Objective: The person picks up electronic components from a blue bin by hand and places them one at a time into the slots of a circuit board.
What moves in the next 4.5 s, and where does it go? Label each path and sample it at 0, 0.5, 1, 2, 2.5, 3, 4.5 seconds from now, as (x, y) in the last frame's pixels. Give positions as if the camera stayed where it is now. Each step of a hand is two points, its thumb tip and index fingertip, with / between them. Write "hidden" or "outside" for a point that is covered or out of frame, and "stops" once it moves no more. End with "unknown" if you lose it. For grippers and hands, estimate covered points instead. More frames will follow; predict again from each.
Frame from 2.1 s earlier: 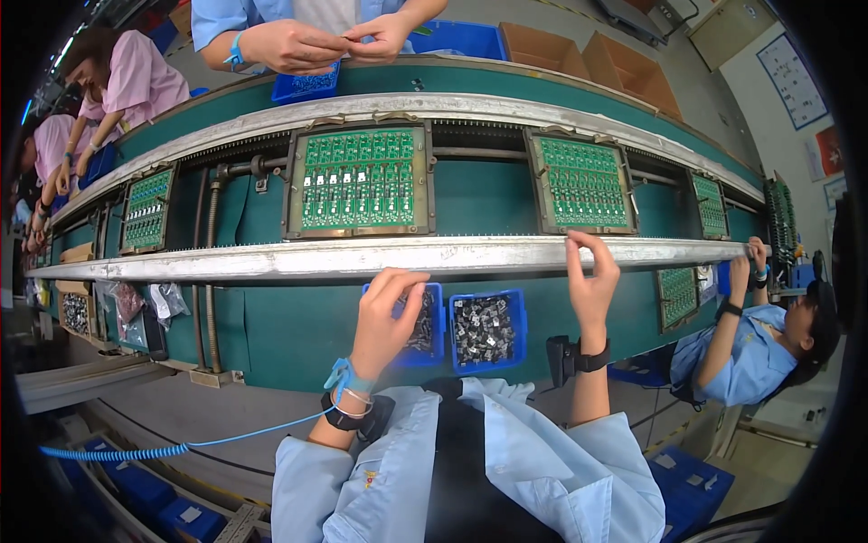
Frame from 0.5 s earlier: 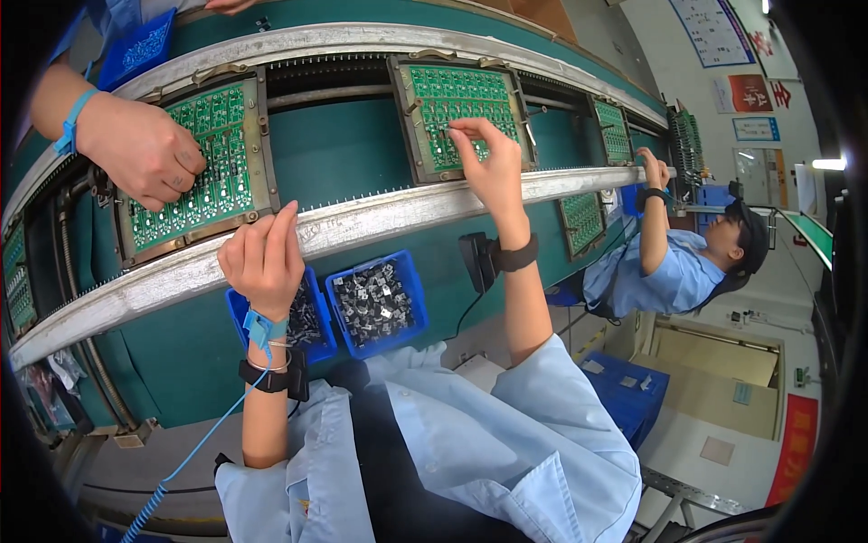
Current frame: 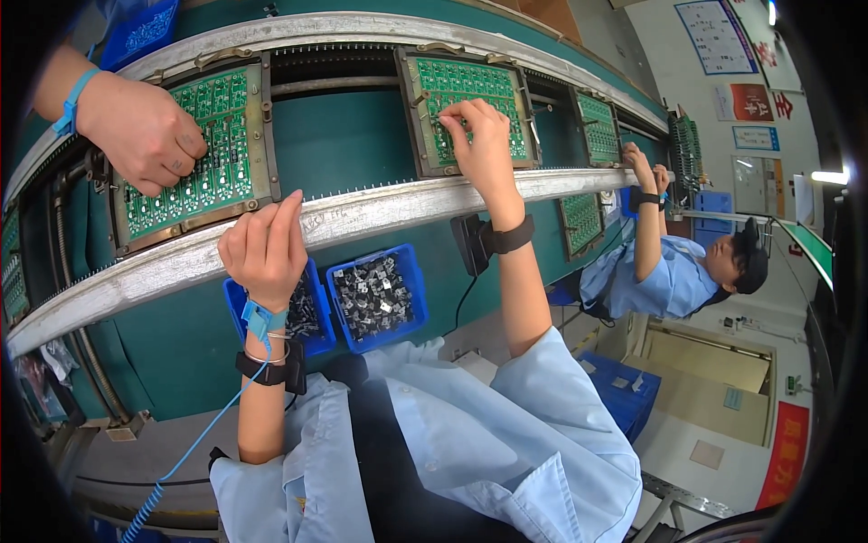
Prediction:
small black capacitor: hidden hidden hidden hidden (344, 229) (458, 148) (446, 118)
left hand: (293, 207)/(294, 192) (293, 207)/(296, 193) (294, 206)/(297, 192) (300, 204)/(297, 189) (320, 235)/(336, 218) (325, 298)/(315, 262) (307, 281)/(300, 296)
right hand: (444, 119)/(446, 118) (444, 119)/(445, 120) (441, 118)/(443, 119) (451, 142)/(431, 127) (439, 186)/(430, 150) (468, 162)/(461, 147) (453, 116)/(455, 114)

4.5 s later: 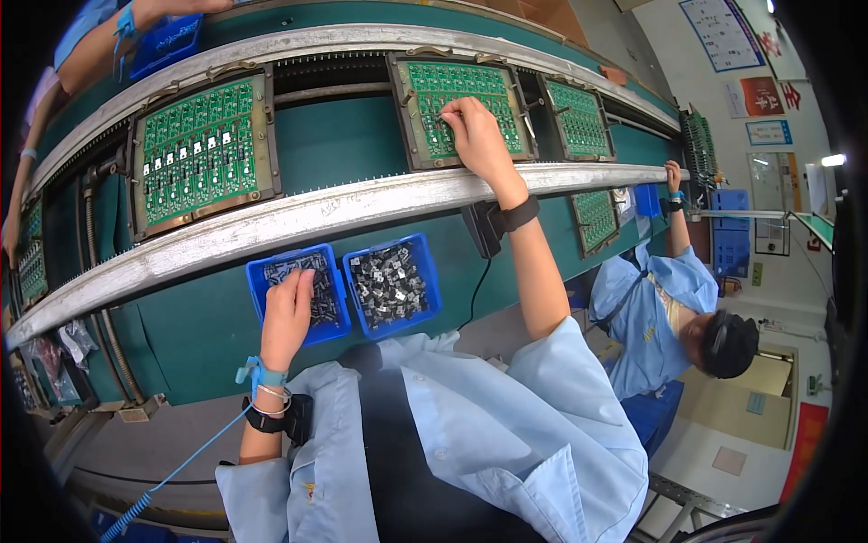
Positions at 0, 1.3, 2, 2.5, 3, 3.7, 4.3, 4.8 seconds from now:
small black capacitor: hidden hidden (326, 262) (424, 173) (464, 128) (450, 114) (447, 116) (444, 117)
left hand: (312, 274)/(307, 289) (295, 256)/(306, 277) (326, 247)/(345, 275) (315, 254)/(328, 282) (311, 266)/(322, 281) stops
right hand: (447, 113)/(450, 111) (466, 144)/(441, 120) (345, 256)/(338, 247) (435, 163)/(432, 153) (469, 133)/(465, 121) (456, 116)/(457, 113) stops

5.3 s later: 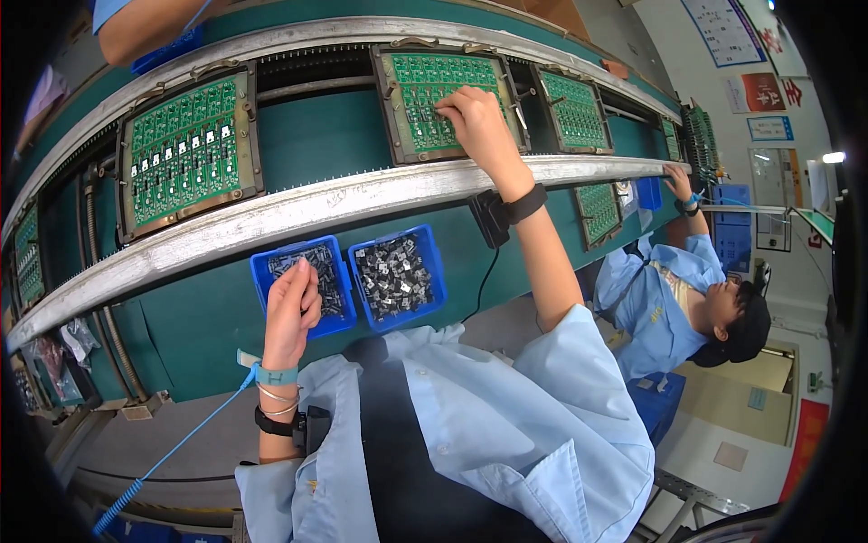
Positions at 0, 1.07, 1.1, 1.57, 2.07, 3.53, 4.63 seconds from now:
small black capacitor: hidden (320, 250) (320, 250) (422, 179) (460, 104) (450, 111) (452, 117)
left hand: (300, 260)/(316, 281) (326, 237)/(366, 243) (328, 238)/(367, 244) (325, 246)/(355, 260) (306, 250)/(325, 271) (310, 247)/(330, 268) (315, 257)/(335, 261)
right hand: (445, 110)/(443, 110) (359, 254)/(341, 231) (357, 256)/(341, 233) (415, 183)/(420, 172) (461, 104)/(463, 96) (453, 110)/(453, 108) (464, 124)/(456, 119)

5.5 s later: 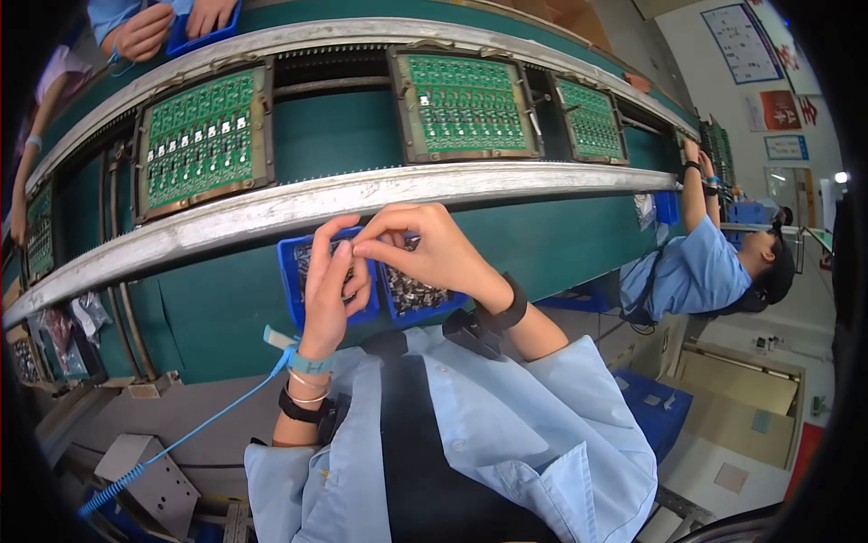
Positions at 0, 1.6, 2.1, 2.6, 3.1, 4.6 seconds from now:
small black capacitor: (353, 246) (477, 110) (464, 109) (459, 113) (462, 117) hidden
left hand: (342, 240)/(359, 222) (324, 235)/(348, 250) unknown
right hand: (369, 247)/(364, 241) (480, 108)/(485, 109) (468, 107)/(473, 108) (466, 110)/(472, 109) (475, 124)/(464, 115) (471, 160)/(462, 153)

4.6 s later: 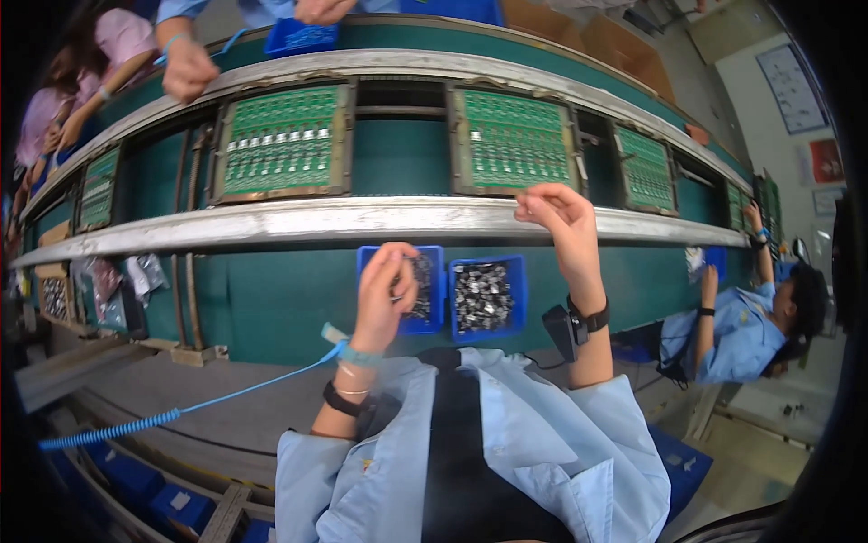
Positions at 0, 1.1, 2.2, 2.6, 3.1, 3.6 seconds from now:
small black capacitor: (519, 201) (561, 171) hidden hidden (517, 182) (562, 191)
left hand: (398, 250)/(418, 254) (431, 248)/(447, 249) outside outside (470, 331)/(477, 308) (491, 336)/(496, 321)
right hand: (530, 200)/(523, 191) (563, 171)/(560, 167) (419, 179)/(414, 177) (438, 177)/(433, 175) (528, 198)/(522, 190) (570, 198)/(569, 187)

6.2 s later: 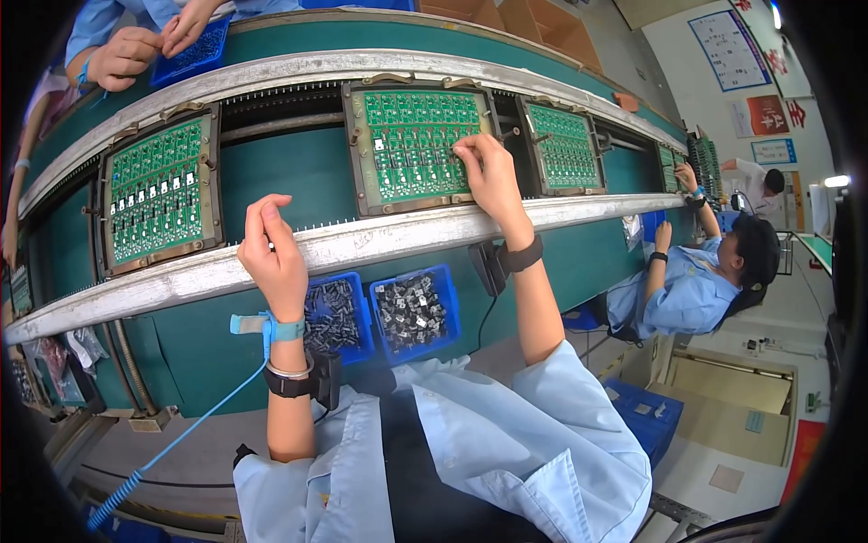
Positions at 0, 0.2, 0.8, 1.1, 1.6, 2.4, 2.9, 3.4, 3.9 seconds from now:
left hand: (269, 202)/(287, 202) (270, 202)/(288, 202) (275, 201)/(293, 201) (276, 200)/(294, 200) (280, 200)/(295, 200) (286, 198)/(302, 196) unknown
right hand: (459, 148)/(461, 147) (459, 148)/(460, 147) (454, 148)/(456, 146) (453, 147)/(455, 146) (455, 152)/(453, 147) (461, 150)/(461, 148) (460, 150)/(460, 149) (464, 161)/(457, 155) (482, 185)/(454, 158)

